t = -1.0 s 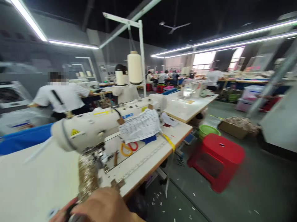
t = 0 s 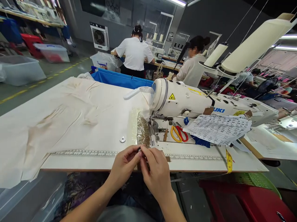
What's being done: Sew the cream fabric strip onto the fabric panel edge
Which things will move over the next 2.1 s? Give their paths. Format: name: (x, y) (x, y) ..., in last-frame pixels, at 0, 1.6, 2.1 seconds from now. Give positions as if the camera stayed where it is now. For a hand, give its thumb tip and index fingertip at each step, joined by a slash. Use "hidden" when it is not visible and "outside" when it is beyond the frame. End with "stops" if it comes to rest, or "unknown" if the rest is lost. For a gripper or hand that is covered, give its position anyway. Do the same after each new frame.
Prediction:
metal bobbin case: (139, 151) (132, 154) (126, 156)
left hand: (144, 152)/(146, 148) (135, 155)/(138, 151) (129, 158)/(131, 153)
right hand: (144, 157)/(140, 147) (145, 163)/(140, 167) (149, 162)/(147, 168)

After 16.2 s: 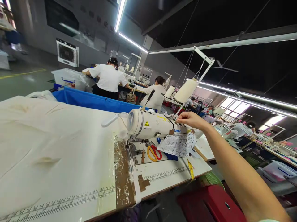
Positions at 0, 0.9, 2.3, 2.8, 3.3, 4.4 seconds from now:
brown-handled sewing tool: (143, 157) (143, 157) hidden hidden (138, 210) outside
right hand: (174, 119)/(177, 121) (155, 155)/(153, 149) unknown

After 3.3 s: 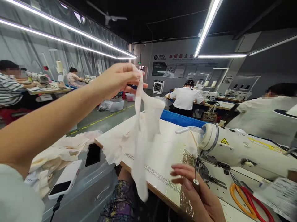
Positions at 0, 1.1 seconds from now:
brown-handled sewing tool: (196, 181) outside
cream fabric panel: (145, 123) (178, 217)
left hand: (143, 75)/(141, 79) (178, 202)/(181, 201)
right hand: (184, 177)/(172, 172) outside

